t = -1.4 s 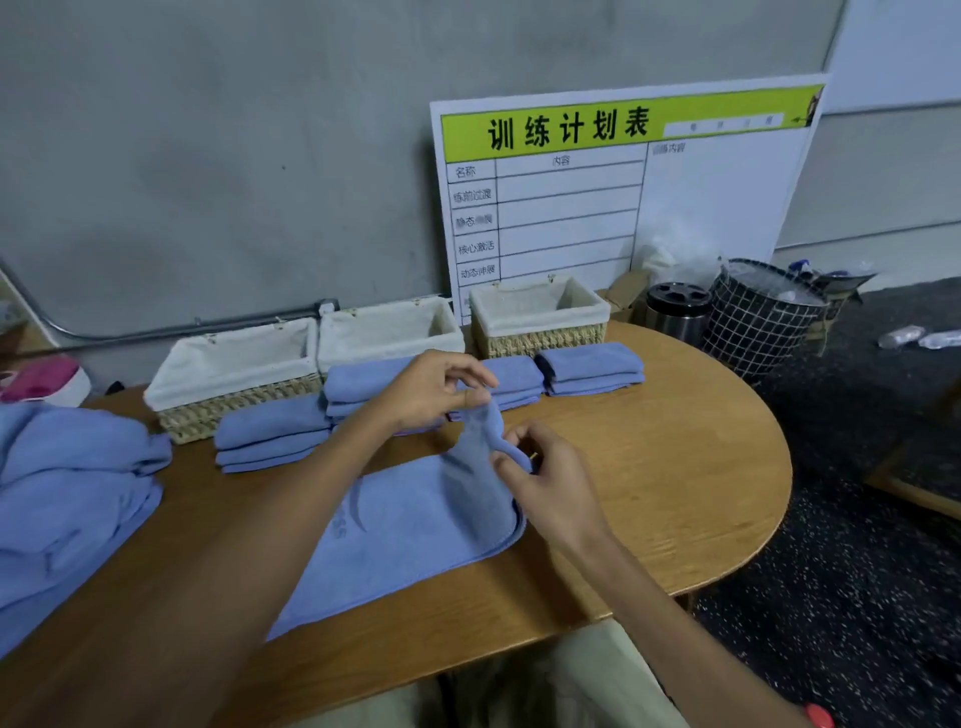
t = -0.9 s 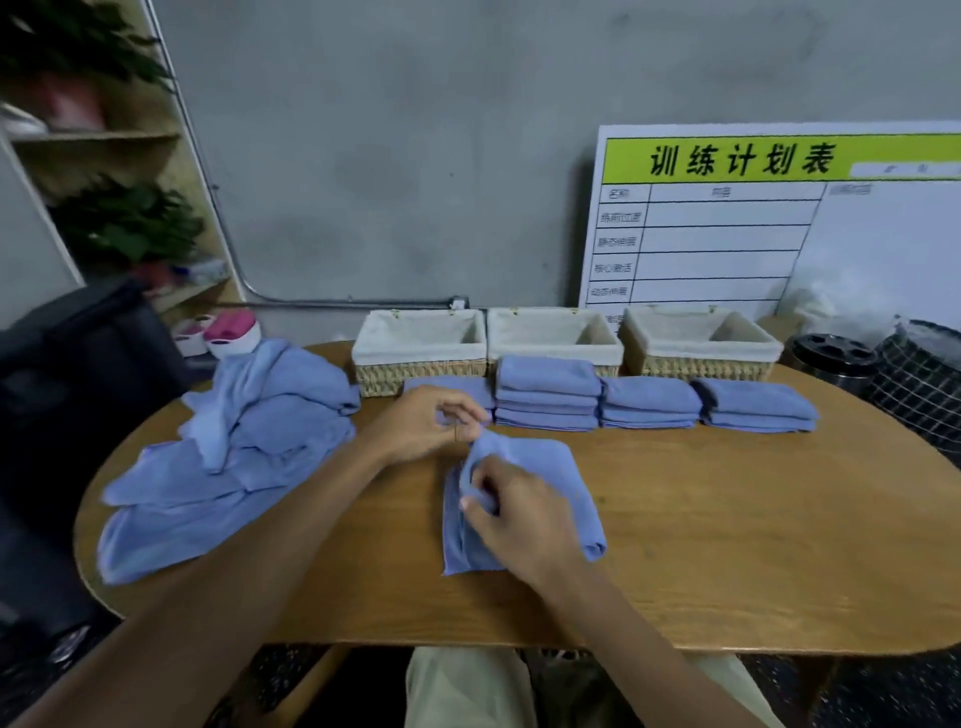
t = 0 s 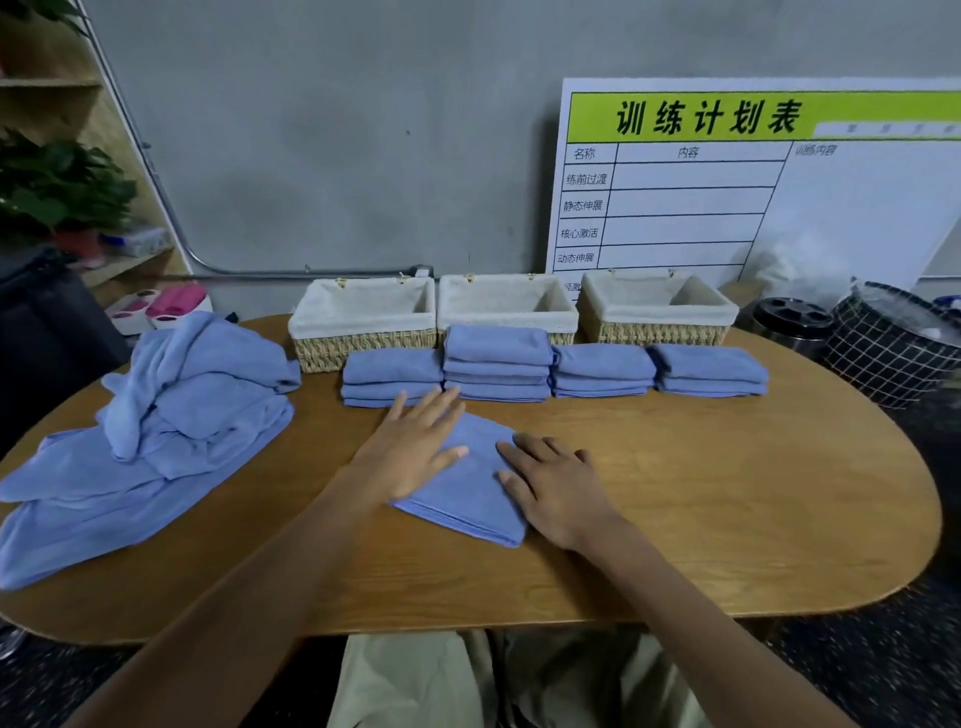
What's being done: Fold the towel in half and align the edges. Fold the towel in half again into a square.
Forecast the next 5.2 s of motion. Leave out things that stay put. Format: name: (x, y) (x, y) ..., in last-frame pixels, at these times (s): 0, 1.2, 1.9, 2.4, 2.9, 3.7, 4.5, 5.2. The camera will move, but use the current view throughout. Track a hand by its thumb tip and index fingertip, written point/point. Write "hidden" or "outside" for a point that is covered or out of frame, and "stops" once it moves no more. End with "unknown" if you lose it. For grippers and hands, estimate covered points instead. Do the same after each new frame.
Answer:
blue towel: (468, 480) (486, 492) (476, 476) (475, 453) (482, 457) (470, 457) (376, 291) (380, 317)
left hand: (464, 446)/(463, 397) (465, 552)/(467, 514) (451, 509)/(436, 450) (454, 449)/(397, 378) (454, 444)/(404, 381) (464, 445)/(395, 384) (352, 306)/(325, 287) (361, 347)/(331, 337)
right hand: (500, 467)/(501, 443) (532, 497)/(513, 481) (519, 484)/(524, 478) (502, 441)/(533, 388) (501, 443)/(524, 400) (470, 471)/(505, 428) (410, 302)/(440, 280) (410, 337)/(437, 314)

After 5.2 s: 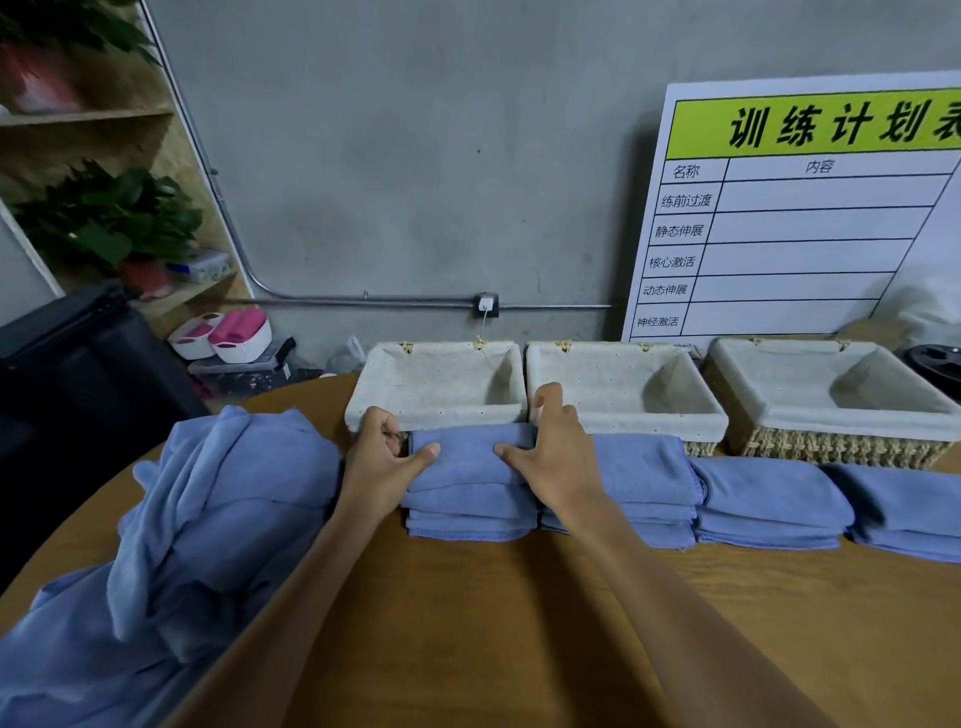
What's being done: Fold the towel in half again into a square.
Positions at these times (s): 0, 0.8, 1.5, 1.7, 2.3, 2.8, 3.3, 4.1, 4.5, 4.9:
blue towel: (225, 503) (225, 503) (236, 508) (237, 505) (182, 475) (568, 640) (750, 598) (802, 708) (684, 580) (732, 567)
left hand: (432, 446)/(395, 437) (441, 446)/(420, 432) (228, 462)/(228, 437) (239, 442)/(229, 446) (297, 170)/(330, 179) unknown
right hand: (497, 444)/(535, 416) (501, 449)/(528, 400) (385, 464)/(400, 426) (359, 455)/(374, 413) (315, 340)/(328, 300) (848, 147)/(861, 160) outside (827, 340)/(788, 379) (909, 330)/(897, 424) outside

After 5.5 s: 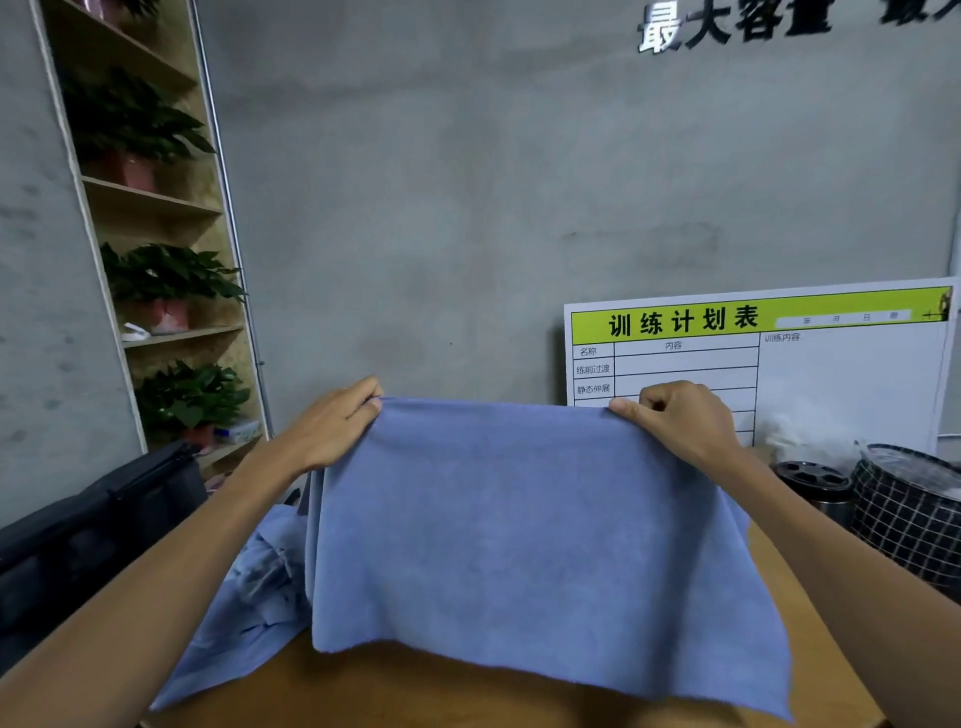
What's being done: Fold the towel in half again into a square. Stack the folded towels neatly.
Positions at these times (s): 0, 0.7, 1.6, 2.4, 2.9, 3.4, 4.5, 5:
blue towel: (533, 533) (519, 491) (528, 681) (536, 688) (540, 688) (536, 689) (524, 671) (514, 659)
left hand: (378, 399)/(369, 416) (362, 403)/(334, 420) (421, 563)/(408, 572) (389, 579)/(383, 576) (420, 602)/(409, 576) (397, 574)/(397, 568) (399, 591)/(389, 604) (375, 638)/(362, 648)
right hand: (614, 399)/(672, 423) (642, 382)/(706, 409) (600, 547)/(624, 557) (629, 582)/(628, 569) (633, 589)/(629, 568) (636, 555)/(646, 571) (641, 590)/(651, 595) (671, 631)/(685, 641)

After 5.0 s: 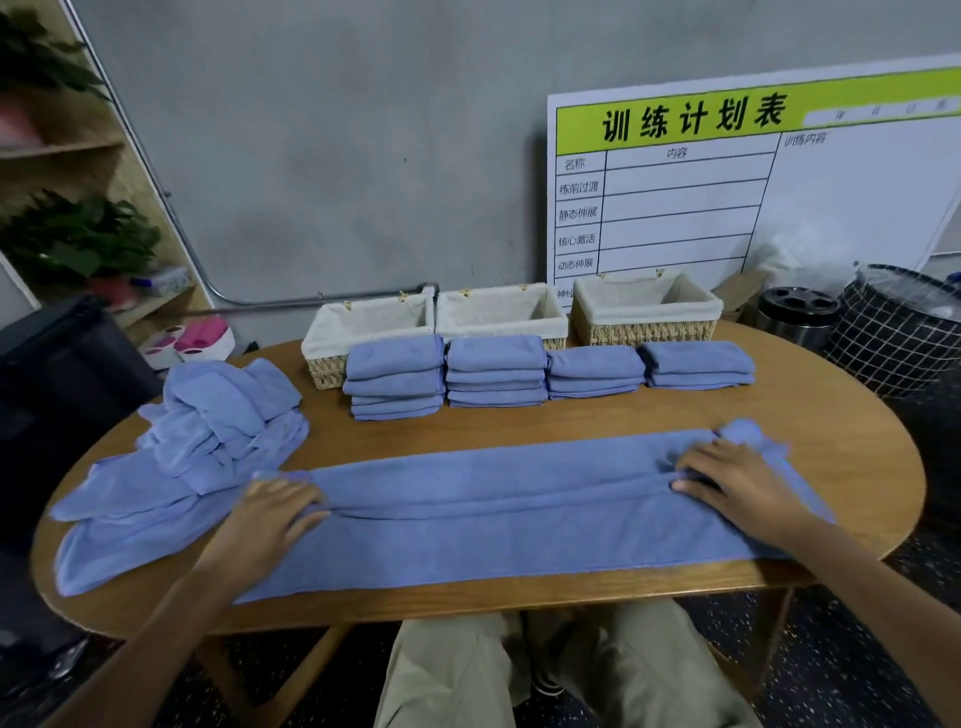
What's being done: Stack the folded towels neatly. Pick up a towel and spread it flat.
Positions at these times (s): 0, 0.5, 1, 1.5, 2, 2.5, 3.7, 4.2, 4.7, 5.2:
blue towel: (495, 510) (502, 511) (497, 481) (508, 491) (499, 490) (499, 490) (499, 490) (535, 484) (525, 486) (526, 488)
left hand: (330, 502)/(319, 510) (308, 505)/(311, 510) (309, 501)/(317, 494) (284, 548)/(299, 529) (449, 481)/(448, 452) (365, 518)/(361, 467) (389, 488)/(371, 449) (495, 521)/(492, 518) (476, 503)/(470, 510) (472, 504)/(467, 514)
right hand: (676, 473)/(687, 479) (693, 474)/(695, 480) (671, 450)/(677, 462) (701, 506)/(698, 499) (569, 448)/(567, 438) (565, 484)/(562, 443) (561, 487)/(558, 443) (608, 511)/(603, 500) (592, 512)/(585, 504) (590, 501)/(593, 503)

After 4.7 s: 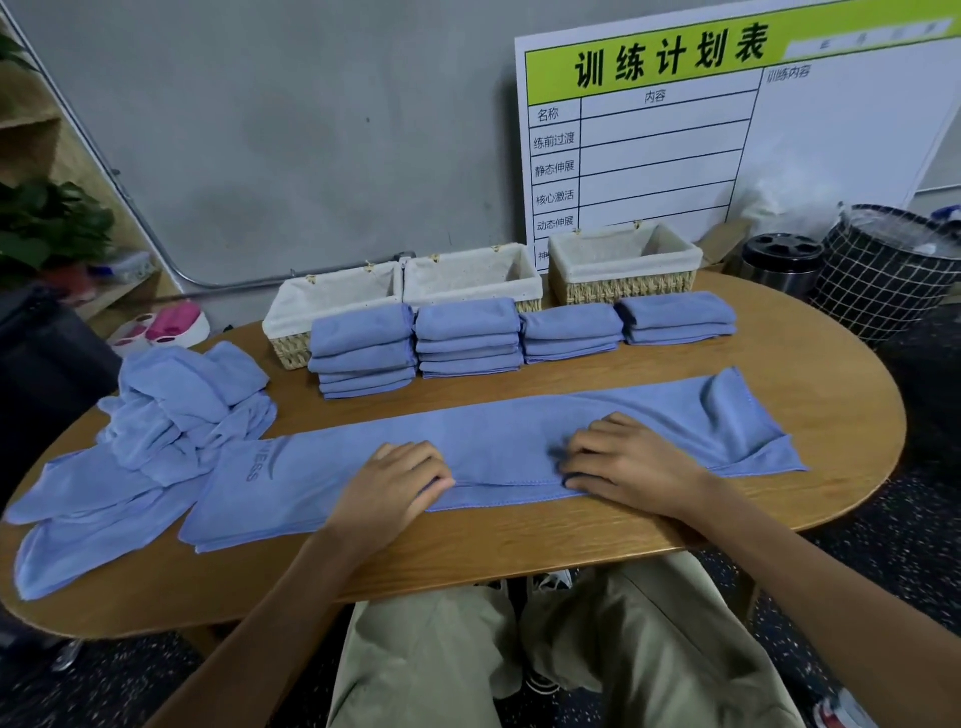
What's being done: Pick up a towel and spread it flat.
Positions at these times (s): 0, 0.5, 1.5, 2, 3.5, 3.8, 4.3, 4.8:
blue towel: (495, 455) (493, 457) (505, 454) (505, 454) (624, 426) (641, 418) (647, 429) (509, 442)
left hand: (449, 475)/(444, 482) (444, 477)/(440, 487) (535, 470)/(521, 416) (610, 449)/(596, 431) (763, 384)/(748, 382) (779, 350)/(770, 348) (767, 338)/(762, 329) (507, 230)/(563, 267)
right hand: (568, 476)/(562, 468) (566, 465)/(570, 467) (605, 432)/(599, 394) (724, 430)/(715, 418) (798, 412)/(806, 418) (773, 412)/(803, 426) (798, 386)/(804, 406) (581, 342)/(598, 361)

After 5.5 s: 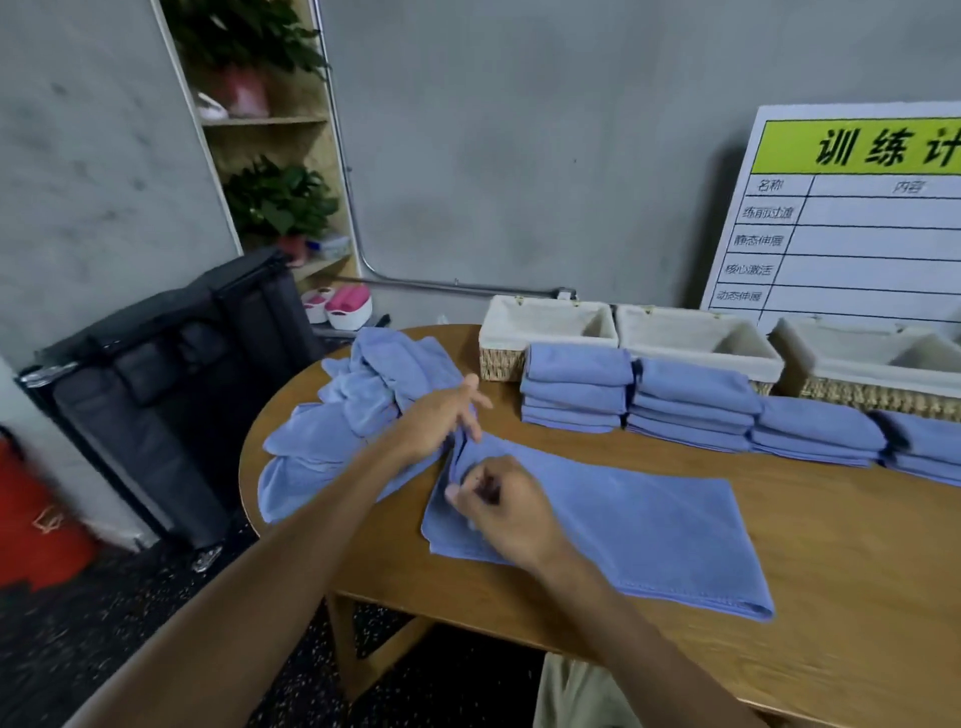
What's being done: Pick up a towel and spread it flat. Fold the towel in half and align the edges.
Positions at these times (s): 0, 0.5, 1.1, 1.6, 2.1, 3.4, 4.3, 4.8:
blue towel: (608, 522) (619, 523) (646, 522) (670, 529) (807, 562) (747, 536) (715, 552) (707, 513)
left hand: (476, 372)/(491, 413) (642, 509)/(636, 469) (589, 492)/(563, 445) (816, 508)/(817, 490) (950, 524)/outside (672, 446)/(679, 476) (688, 505)/(672, 496) (709, 439)/(704, 432)
right hand: (452, 483)/(475, 503) (669, 501)/(648, 476) (736, 504)/(744, 472) (832, 549)/(860, 559) outside (675, 564)/(673, 540) (777, 538)/(795, 534) (748, 460)/(738, 454)

